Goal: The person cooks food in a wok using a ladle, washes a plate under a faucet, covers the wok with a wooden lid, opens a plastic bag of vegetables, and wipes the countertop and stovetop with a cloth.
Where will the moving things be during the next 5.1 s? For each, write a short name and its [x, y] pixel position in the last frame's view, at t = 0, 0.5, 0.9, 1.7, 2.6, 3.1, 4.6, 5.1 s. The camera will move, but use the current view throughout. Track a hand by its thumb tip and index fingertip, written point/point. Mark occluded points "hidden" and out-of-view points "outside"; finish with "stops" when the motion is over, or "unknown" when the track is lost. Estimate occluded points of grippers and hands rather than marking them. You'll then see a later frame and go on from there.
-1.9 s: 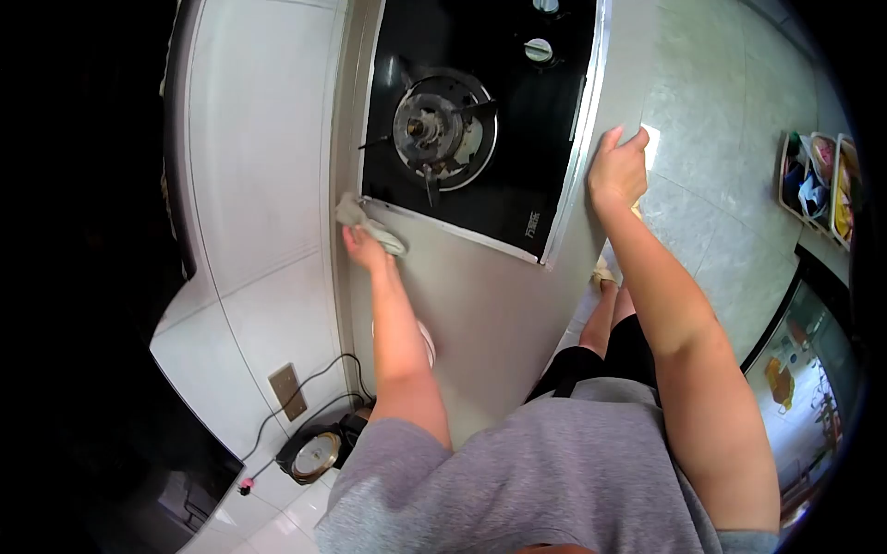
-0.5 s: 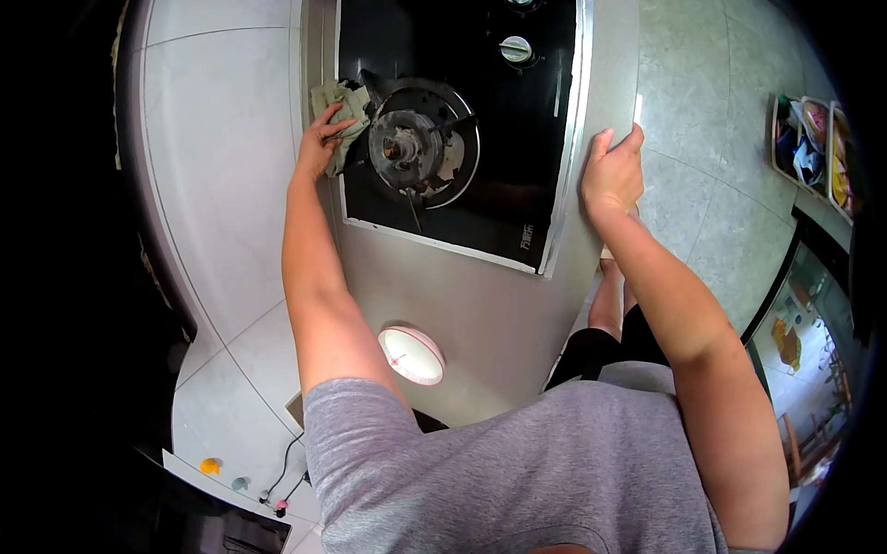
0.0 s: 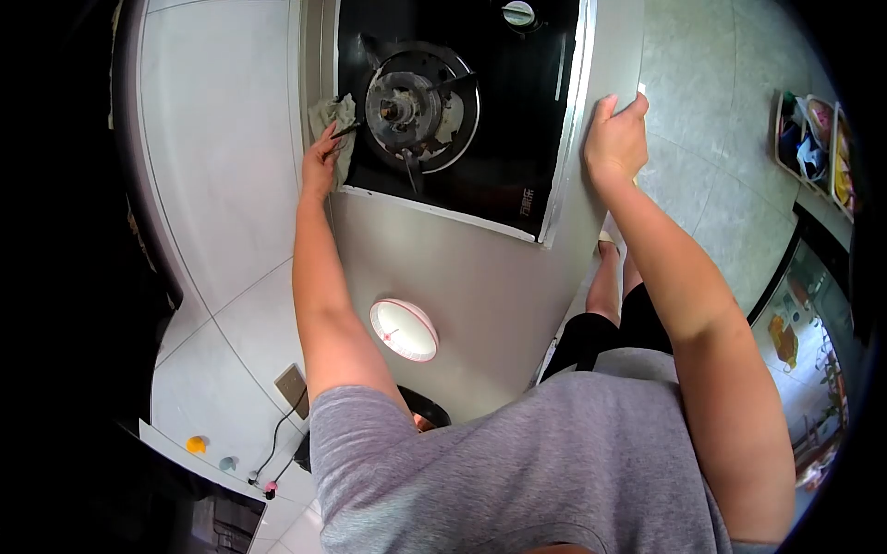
pale green cleaning cloth: [334, 132] [364, 178] [473, 213] [605, 87] [605, 69] [531, 345] outside [609, 100]
left hand: [335, 156]/[345, 131] [382, 201]/[379, 177] [492, 248]/[502, 223] [653, 122]/[657, 66] [650, 93]/[661, 44] [563, 350]/[574, 337] outside [646, 137]/[660, 75]
right hand: [612, 97]/[639, 99] [612, 97]/[637, 103] [615, 98]/[639, 103] [658, 142]/[650, 133] [696, 264]/[697, 250] [651, 320]/[658, 299] [731, 246]/[729, 234] [729, 273]/[727, 264]

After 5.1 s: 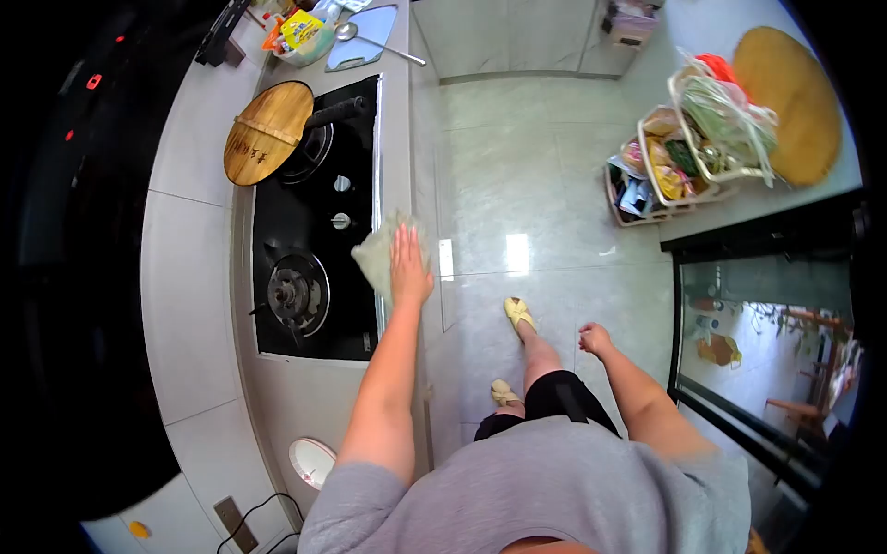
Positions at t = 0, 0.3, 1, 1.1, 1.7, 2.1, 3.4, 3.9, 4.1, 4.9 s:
pale green cleaning cloth: [389, 258] [398, 401] [408, 476] [407, 468] [389, 280] [387, 254] [397, 255] [392, 108] [392, 134] [398, 270]
left hand: [427, 271]/[413, 228] [434, 408]/[418, 382] [438, 485]/[419, 466] [439, 476]/[420, 455] [430, 273]/[402, 245] [343, 346]/[321, 342] [369, 387]/[348, 381] [367, 375]/[346, 370] unknown
right hand: [582, 335]/[578, 330] [551, 376]/[548, 371] [532, 403]/[528, 396] [539, 398]/[534, 392] [457, 322]/[446, 297] [383, 277]/[388, 238] [396, 287]/[403, 252] [390, 128]/[400, 110] [392, 104]/[400, 87] [398, 289]/[401, 263]

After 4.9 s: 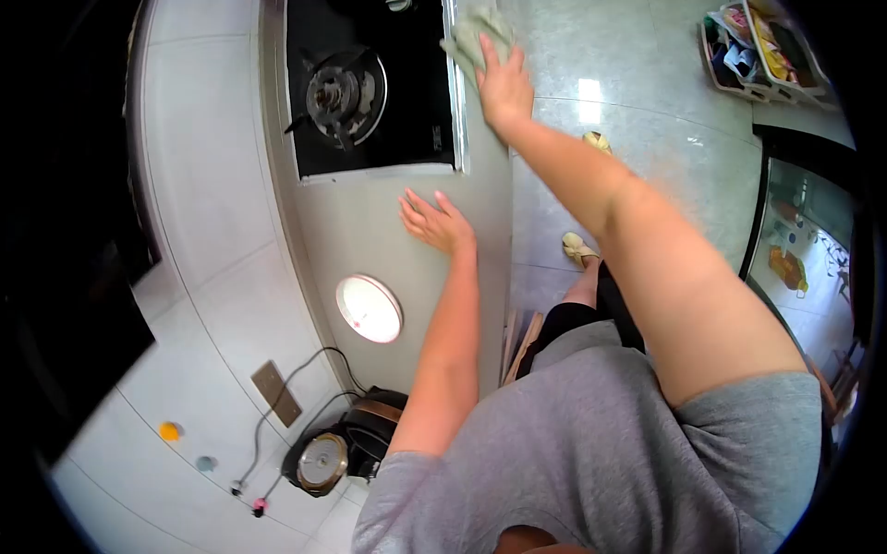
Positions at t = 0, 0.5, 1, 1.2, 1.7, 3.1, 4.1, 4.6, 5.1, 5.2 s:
pale green cleaning cloth: [480, 46] [487, 217] [481, 71] [471, 19] [481, 3] [442, 270] [418, 251] [461, 350] [392, 375] [381, 369]
left hand: [436, 196]/[406, 192] [459, 288]/[434, 279] [458, 283]/[434, 274] [458, 283]/[435, 273] [455, 286]/[432, 276] [455, 374]/[438, 377] [456, 375]/[442, 379] stops
right hand: [479, 70]/[483, 38] [490, 246]/[495, 209] [481, 101]/[485, 62] [474, 44]/[478, 10] [474, 6]/outside [430, 280]/[400, 259] [407, 266]/[384, 258] [461, 360]/[438, 357] [392, 390]/[379, 389] [383, 386]/[370, 386]

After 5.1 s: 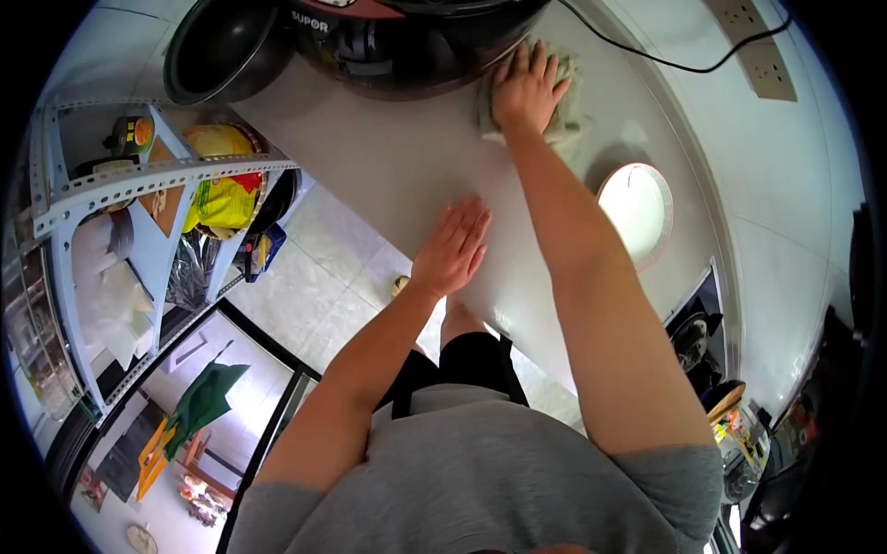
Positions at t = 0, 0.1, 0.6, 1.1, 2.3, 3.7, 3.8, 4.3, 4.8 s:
pale green cleaning cloth: [535, 100] [544, 75] [564, 75] [519, 280] [314, 147] [646, 299] [665, 272] [646, 202] [529, 301]
white plate with red rim: [635, 216] [635, 216] [635, 216] [635, 216] [635, 216] [634, 217] [631, 210] [593, 110] [596, 112]
left hand: [482, 245]/[487, 212] [481, 244]/[489, 213] [480, 244]/[487, 216] [432, 306]/[423, 283] [356, 388]/[351, 377] [600, 217]/[594, 228] [597, 207]/[591, 219] [541, 115]/[545, 127] [484, 209]/[482, 177]
right hand: [508, 65]/[526, 41] [514, 40]/[530, 18] [538, 40]/[564, 25] [495, 266]/[517, 238] [289, 170]/[262, 149] [629, 285]/[658, 271] [650, 260]/[676, 249] [619, 186]/[646, 164] [492, 322]/[500, 284]

